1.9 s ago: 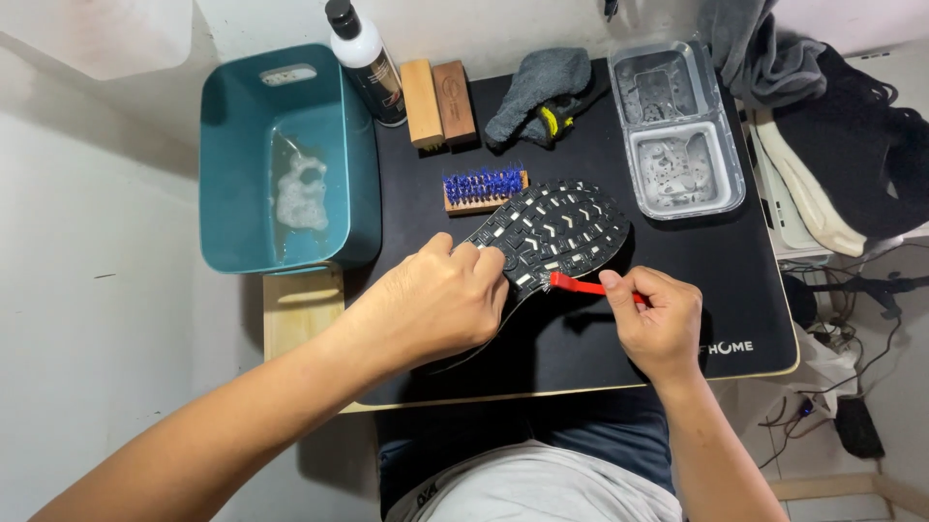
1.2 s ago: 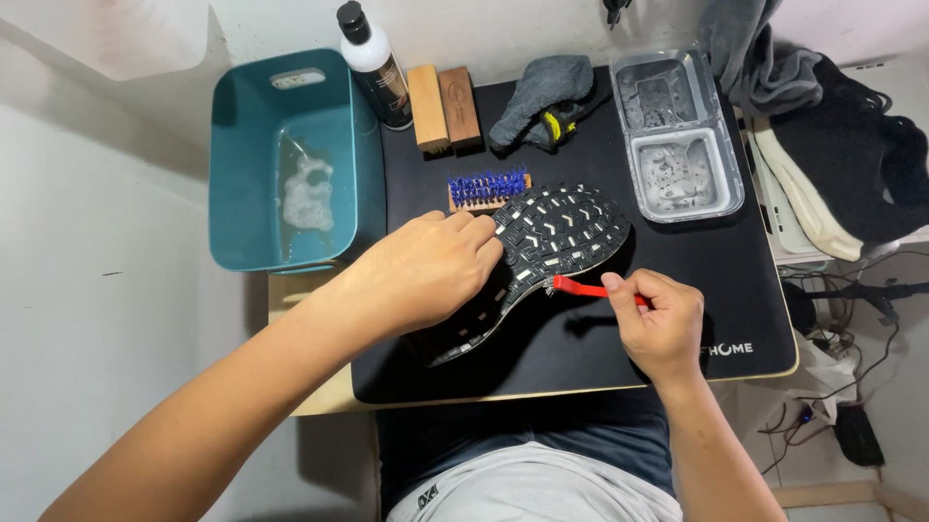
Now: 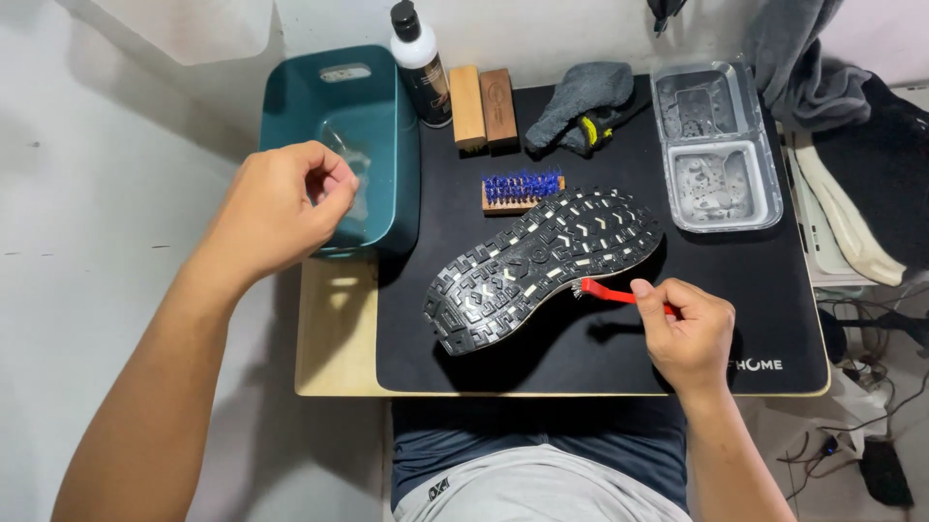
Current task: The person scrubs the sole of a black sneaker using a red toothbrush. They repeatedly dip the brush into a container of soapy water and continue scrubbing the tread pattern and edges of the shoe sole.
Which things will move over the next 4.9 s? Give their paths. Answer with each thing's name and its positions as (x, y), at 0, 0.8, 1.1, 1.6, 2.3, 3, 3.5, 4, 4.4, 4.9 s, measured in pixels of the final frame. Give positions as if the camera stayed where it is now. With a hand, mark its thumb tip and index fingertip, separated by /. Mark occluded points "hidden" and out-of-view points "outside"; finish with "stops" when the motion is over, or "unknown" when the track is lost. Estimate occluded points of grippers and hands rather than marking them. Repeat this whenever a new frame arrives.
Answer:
left hand: (349, 190)/(344, 200) (462, 255)/(464, 250) (494, 277)/(492, 275) (494, 276)/(489, 274) (408, 219)/(387, 232) (300, 157)/(302, 181) (314, 165)/(324, 181) (399, 208)/(406, 185) (502, 296)/(512, 290) (524, 328)/(511, 310)
right hand: (641, 280)/(656, 329) (642, 280)/(657, 330) (639, 280)/(656, 327) (638, 281)/(653, 325) (638, 280)/(653, 328) (641, 281)/(678, 334) (639, 281)/(675, 332) (643, 282)/(655, 329) (640, 280)/(652, 327) (639, 283)/(667, 332)

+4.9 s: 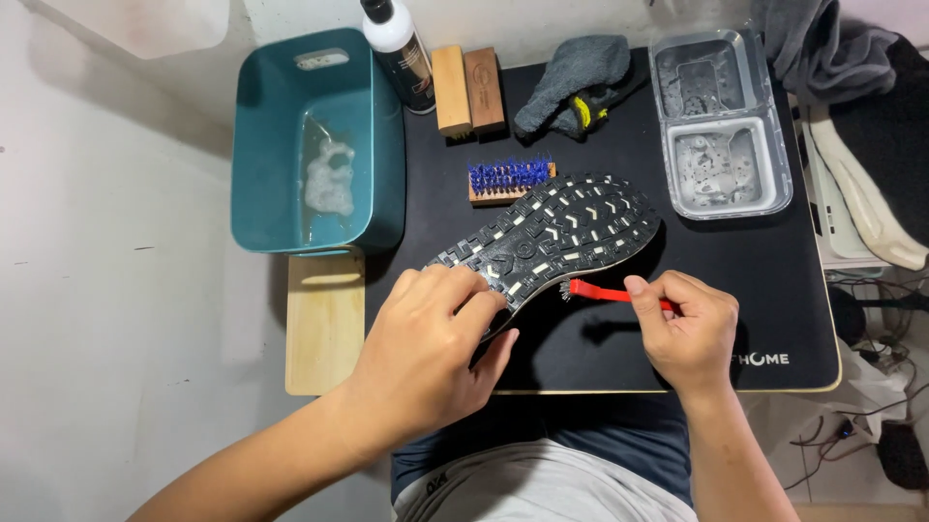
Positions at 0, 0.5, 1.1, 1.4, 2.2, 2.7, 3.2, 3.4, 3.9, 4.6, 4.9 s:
red toothbrush-style brush: (614, 294) (614, 297) (616, 296) (617, 295) (620, 294) (619, 295) (621, 293) (618, 292) (619, 282) (619, 310) (606, 311)
left hand: (509, 329)/(495, 311) (504, 311)/(489, 325) (500, 314)/(492, 336) (486, 309)/(478, 313) (268, 158)/(283, 178) (281, 156)/(289, 159) (312, 192)/(291, 235) (426, 322)/(390, 300) (502, 333)/(421, 258) (514, 342)/(441, 266) (520, 347)/(444, 276)
right hand: (635, 276)/(665, 327) (635, 276)/(667, 328) (635, 277)/(665, 328) (636, 277)/(666, 328) (641, 276)/(677, 330) (641, 276)/(677, 330) (644, 275)/(680, 330) (639, 274)/(680, 329) (638, 264)/(657, 313) (631, 279)/(658, 332) (613, 281)/(648, 335)

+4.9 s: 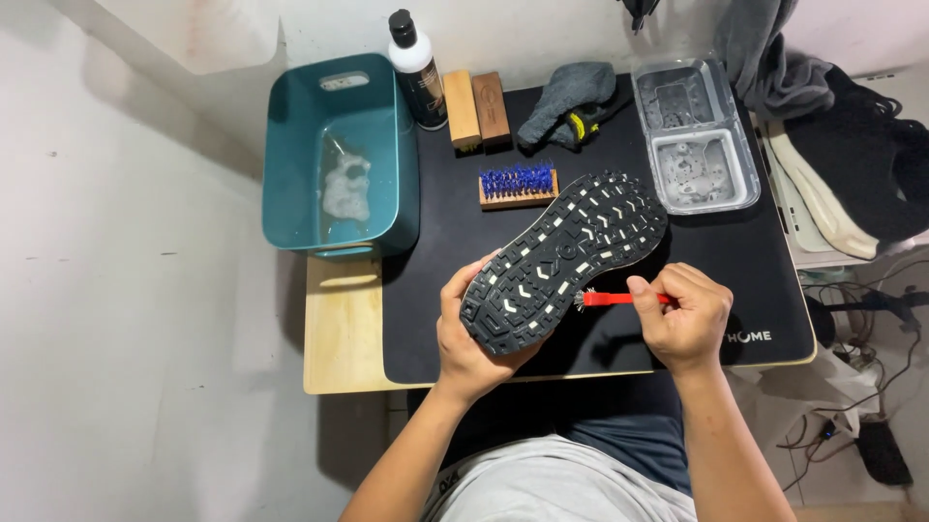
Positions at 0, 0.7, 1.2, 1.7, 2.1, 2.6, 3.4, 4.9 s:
black sneaker with white midsole: (562, 261) (566, 266) (567, 268) (571, 269) (572, 270) (571, 269) (580, 274) (579, 277)
red toothbrush-style brush: (623, 299) (634, 289) (622, 318) (594, 319) (619, 283) (578, 330) (626, 287) (597, 308)
left hand: (549, 332)/(478, 266) (552, 335)/(485, 270) (555, 339)/(487, 274) (552, 344)/(494, 280) (552, 344)/(498, 281) (554, 347)/(496, 282) (560, 349)/(505, 286) (560, 350)/(502, 277)
right hand: (629, 270)/(662, 319) (663, 258)/(662, 309) (628, 290)/(671, 328) (628, 275)/(657, 311) (658, 238)/(684, 275) (607, 285)/(642, 315) (671, 244)/(691, 283) (639, 261)/(667, 306)

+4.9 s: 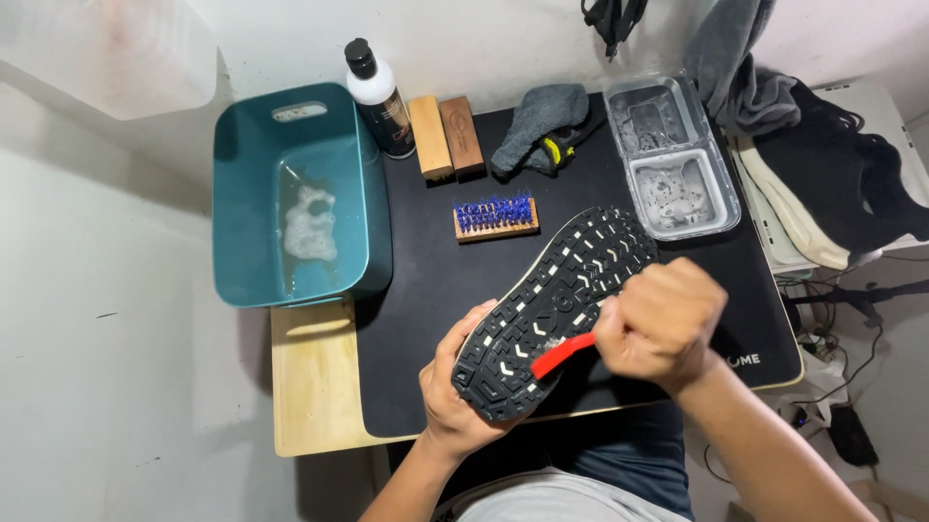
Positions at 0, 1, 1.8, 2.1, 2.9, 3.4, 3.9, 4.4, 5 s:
red toothbrush-style brush: (575, 344) (550, 366) (577, 317) (577, 322) (567, 314) (564, 327) (558, 321) (536, 357) (564, 297)
left hand: (540, 391)/(475, 316) (534, 385)/(478, 322) (547, 387)/(480, 318) (547, 391)/(483, 321) (544, 396)/(482, 324) (539, 396)/(484, 325) stops
right hand: (615, 292)/(646, 338) (576, 314)/(614, 346) (622, 271)/(646, 308) (619, 274)/(644, 311) (610, 265)/(637, 305) (603, 283)/(634, 314) (603, 266)/(628, 312) (570, 298)/(604, 334) (605, 248)/(632, 282)

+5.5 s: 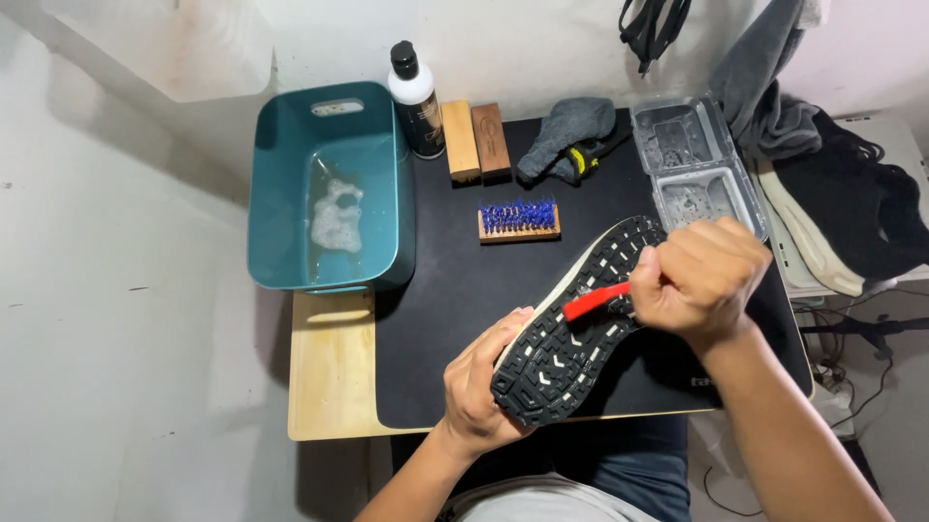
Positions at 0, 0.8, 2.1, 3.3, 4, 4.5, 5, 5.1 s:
black sneaker with white midsole: (584, 319) (573, 310) (550, 302) stops
red toothbrush-style brush: (607, 294) (636, 303) (638, 298) (633, 340) stops
left hand: (559, 391)/(517, 329) (572, 391)/(512, 304) (610, 519)/(622, 512) (533, 274)/(533, 269) (537, 266)/(533, 274) (541, 271)/(537, 269) (545, 259)/(534, 263) (519, 243)/(518, 255)
right hand: (659, 247)/(675, 292) (692, 263)/(697, 311) (672, 258)/(687, 309) (635, 318)/(639, 305) (637, 328)/(642, 302) (634, 335)/(640, 302) stops

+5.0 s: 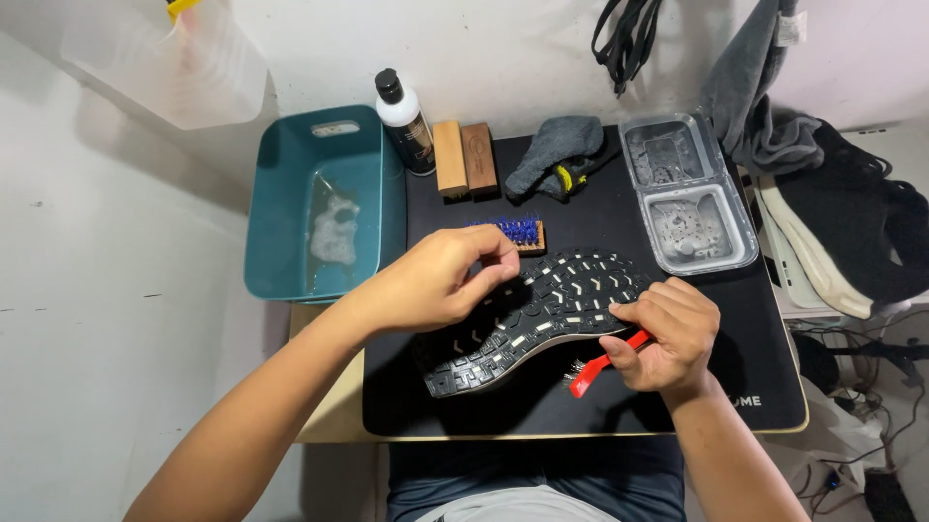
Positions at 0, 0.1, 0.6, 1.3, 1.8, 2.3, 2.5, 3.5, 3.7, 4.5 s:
black sneaker with white midsole: (536, 316) (536, 316) (536, 316) (536, 316) (536, 316) (540, 312) (533, 316) (466, 408) (479, 405) (512, 393)
red toothbrush-style brush: (602, 361) (603, 359) (602, 362) (602, 362) (602, 360) (610, 353) (630, 351) (613, 351) (613, 350) (610, 333)
left hand: (513, 273)/(504, 276) (484, 257)/(486, 268) (294, 218)/(306, 231) (288, 230)/(301, 227) (286, 259)/(306, 233) (492, 405)/(423, 317) (480, 408)/(425, 323) (402, 444)/(473, 328) (446, 417)/(521, 328) (485, 324)/(535, 282)
right hand: (599, 351)/(615, 318) (598, 349)/(614, 317) (601, 342)/(612, 320) (599, 341)/(613, 320) (599, 336)/(611, 318) (610, 327)/(613, 314) (643, 325)/(623, 308) (617, 317)/(621, 330) (615, 314)/(623, 330) (617, 290)/(635, 325)

